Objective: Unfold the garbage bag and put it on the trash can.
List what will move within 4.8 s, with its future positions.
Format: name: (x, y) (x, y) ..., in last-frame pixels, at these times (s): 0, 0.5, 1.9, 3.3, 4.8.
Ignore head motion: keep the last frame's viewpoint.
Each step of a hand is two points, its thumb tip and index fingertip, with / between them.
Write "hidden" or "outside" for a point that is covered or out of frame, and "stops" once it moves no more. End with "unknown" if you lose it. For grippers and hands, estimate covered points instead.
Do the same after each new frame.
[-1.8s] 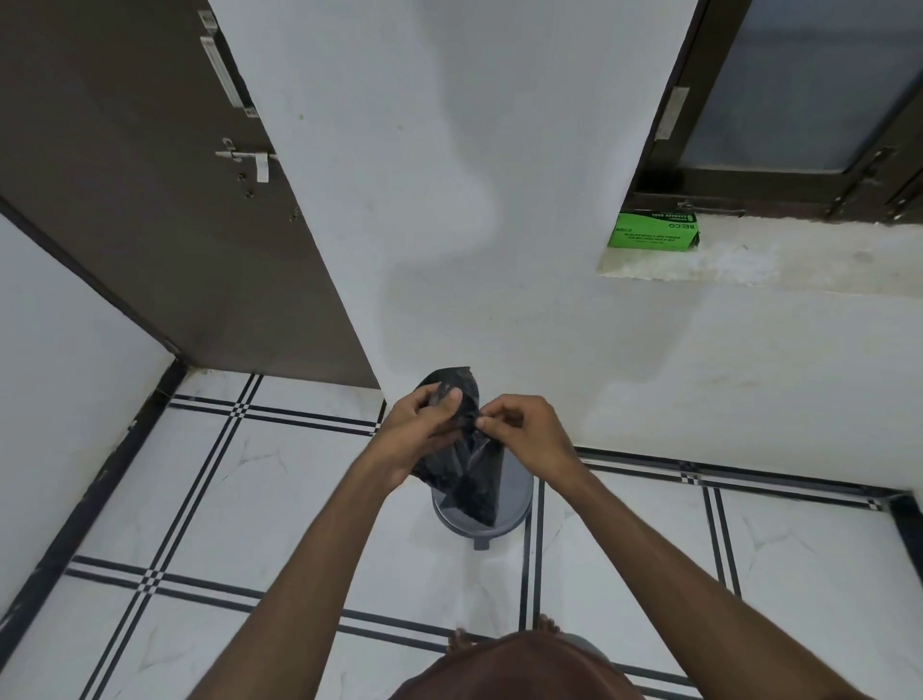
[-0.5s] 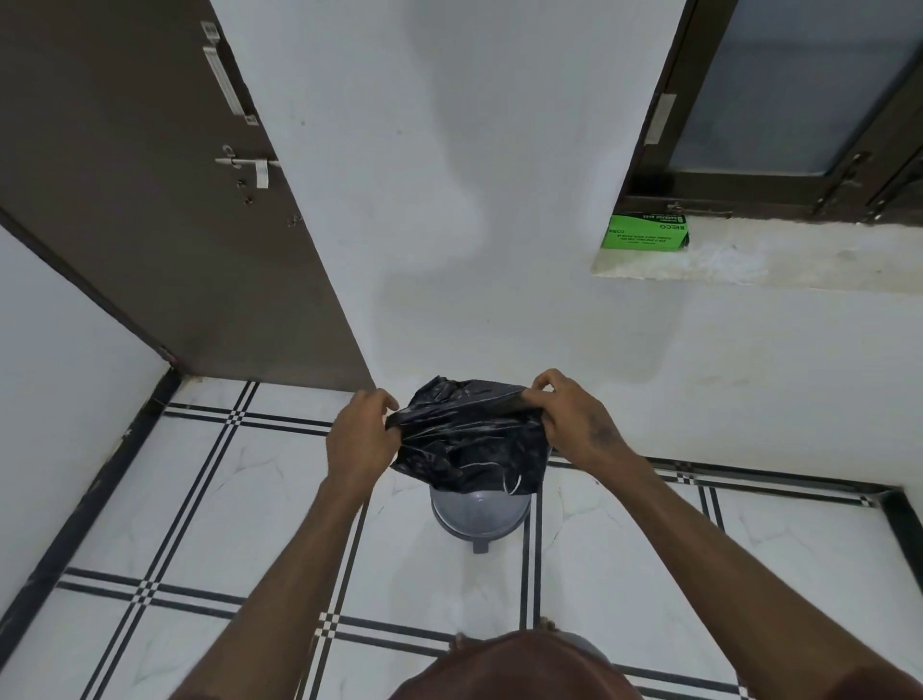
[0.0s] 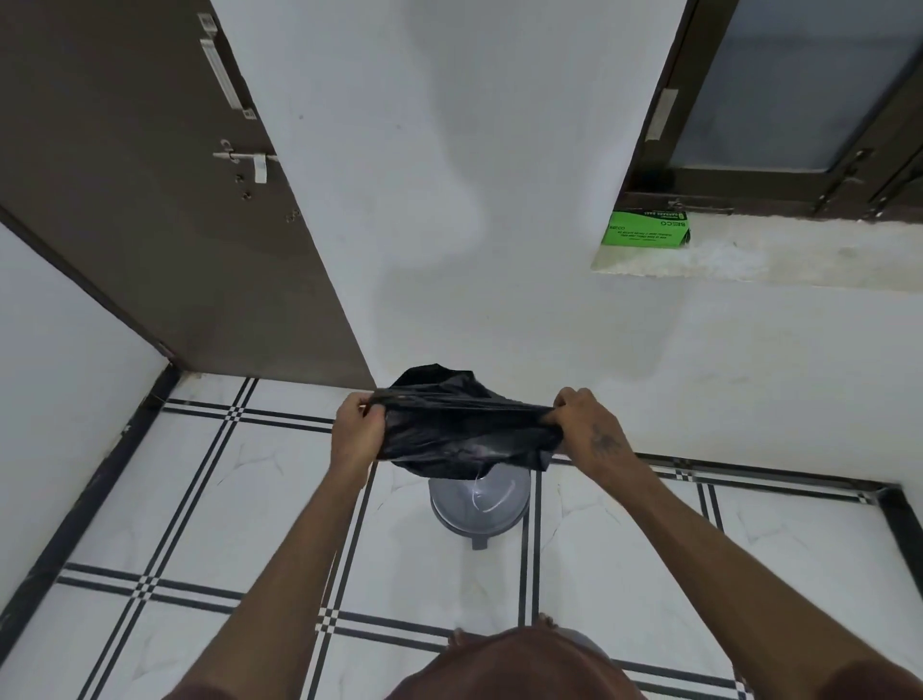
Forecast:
black garbage bag: (461, 426) (466, 464) (409, 452) (439, 475) (475, 482)
left hand: (378, 409)/(385, 404) (441, 413)/(455, 417) (323, 467)/(343, 460) (336, 485)/(342, 463) (421, 478)/(430, 473)
right hand: (554, 432)/(548, 423) (520, 431)/(504, 430) (514, 469)/(505, 461) (532, 480)/(517, 451) (532, 485)/(528, 465)

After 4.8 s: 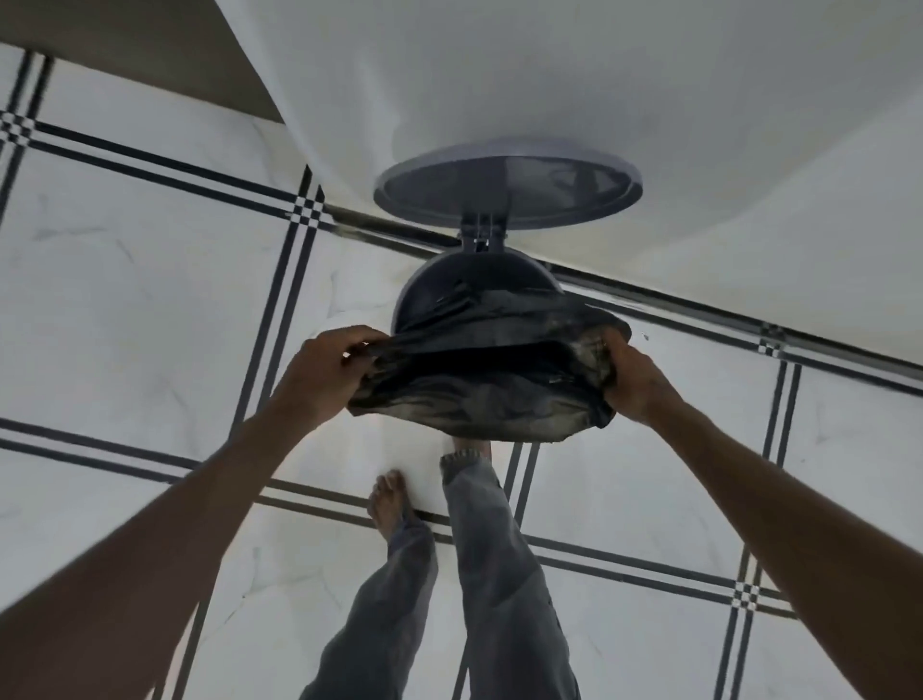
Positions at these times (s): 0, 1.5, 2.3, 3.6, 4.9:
black garbage bag: (487, 368) (487, 331) (490, 333) (478, 356) (477, 356)
left hand: (371, 352)/(392, 343) (383, 282)/(396, 286) (387, 340)/(385, 321) (376, 387)/(387, 389) (404, 438)/(393, 416)
right hand: (599, 384)/(594, 340) (607, 351)/(588, 298) (596, 371)/(581, 362) (557, 417)/(555, 404) (538, 430)/(537, 425)

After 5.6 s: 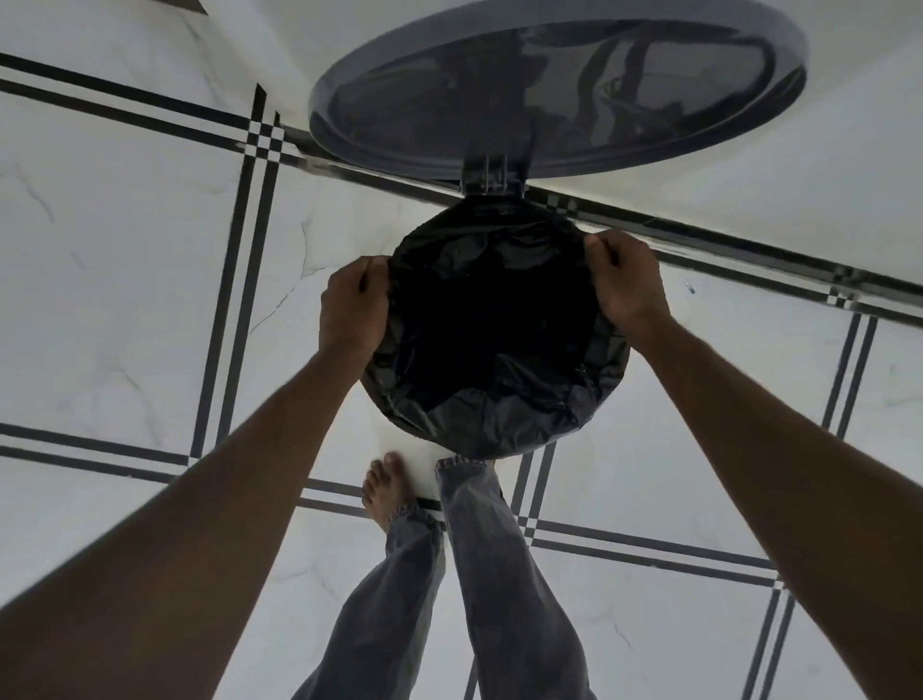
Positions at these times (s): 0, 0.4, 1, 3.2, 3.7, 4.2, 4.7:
left hand: (376, 263)/(394, 271) (379, 275)/(390, 300) (386, 280)/(389, 283) (448, 444)/(460, 439) (414, 437)/(460, 426) (408, 436)/(452, 425) (406, 429)/(454, 414)
right hand: (592, 237)/(584, 257) (617, 232)/(610, 275) (596, 260)/(595, 275) (607, 410)/(565, 413) (578, 428)/(544, 429) (555, 424)/(537, 421) (585, 408)/(554, 399)

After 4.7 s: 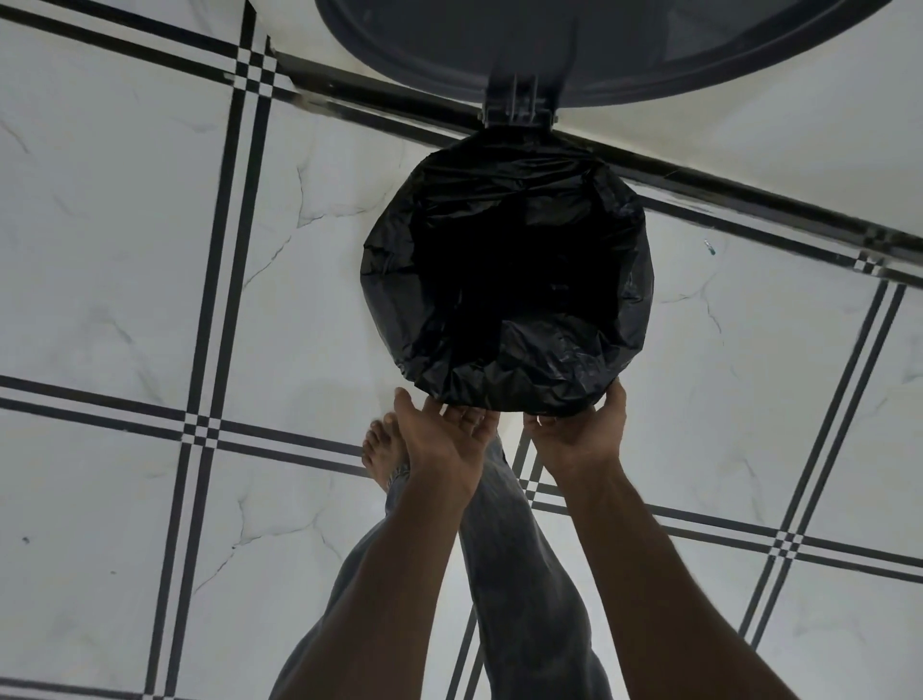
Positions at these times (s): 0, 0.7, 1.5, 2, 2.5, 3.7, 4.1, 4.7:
left hand: (408, 384)/(459, 371) (393, 391)/(450, 373) (485, 328)/(507, 312) (474, 269)/(446, 263) (559, 283)/(529, 255) (533, 316)/(509, 272) (575, 293)/(551, 279) (493, 305)/(454, 273)
right hand: (598, 368)/(565, 357) (618, 375)/(565, 361) (645, 332)/(670, 299) (608, 341)/(620, 274) (610, 344)/(614, 277) (609, 338)/(608, 273) (606, 341)/(601, 281) (605, 337)/(594, 281)

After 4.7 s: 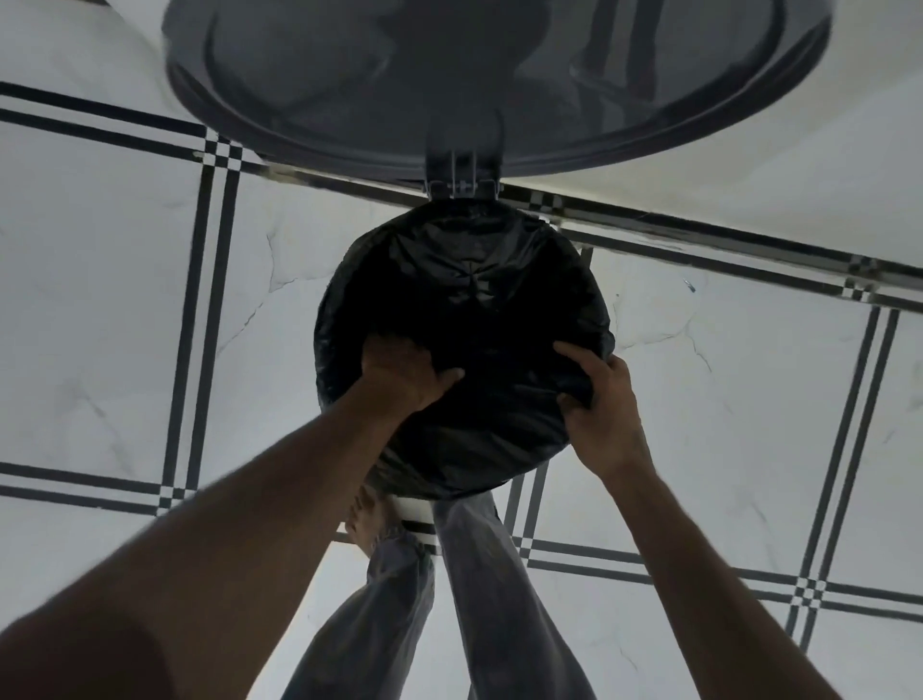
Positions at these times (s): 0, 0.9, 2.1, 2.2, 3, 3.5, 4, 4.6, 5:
left hand: (458, 368)/(420, 335) (386, 446)/(393, 443) (346, 456)/(398, 443) (345, 458)/(398, 447) (337, 452)/(390, 435) (308, 435)/(336, 432) (307, 391)/(337, 383) (329, 392)/(344, 395) (345, 396)/(355, 394)
right hand: (573, 401)/(557, 342) (544, 451)/(545, 444) (555, 450)/(495, 433) (554, 451)/(497, 439) (625, 421)/(570, 421) (645, 352)/(630, 351) (622, 291)/(600, 317) (631, 292)/(599, 309) (623, 297)/(593, 310)

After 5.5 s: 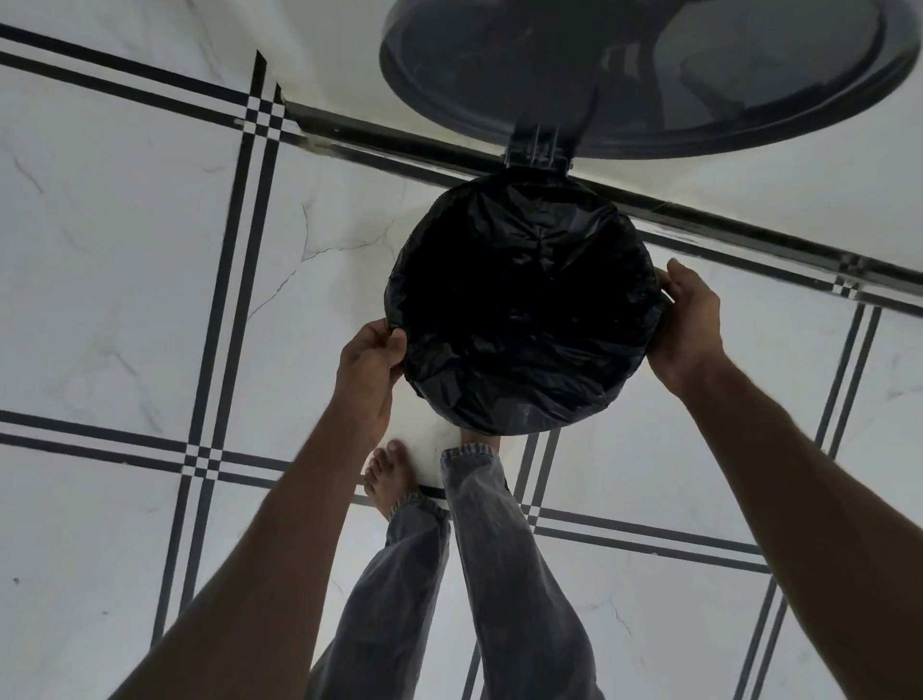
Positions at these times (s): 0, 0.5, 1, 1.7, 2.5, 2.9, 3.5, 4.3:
black garbage bag: (524, 303) (525, 303) (523, 302) (519, 299) (521, 298) (522, 299) (573, 307) (573, 307)
gray pedal trash can lid: (649, 63) (649, 63) (649, 63) (649, 63) (649, 63) (649, 63) (649, 63) (588, 277)
left hand: (403, 336)/(414, 326) (402, 335)/(411, 324) (370, 345)/(396, 350) (349, 366)/(419, 364) (378, 392)/(439, 386) (380, 395)/(432, 386) (308, 94)/(282, 22) (478, 370)/(481, 308)
right hand: (665, 268)/(635, 282) (674, 309)/(640, 320) (666, 336)/(637, 343) (663, 354)/(623, 352) (629, 391)/(585, 387) (632, 397)/(584, 387) outside (623, 425)/(656, 351)

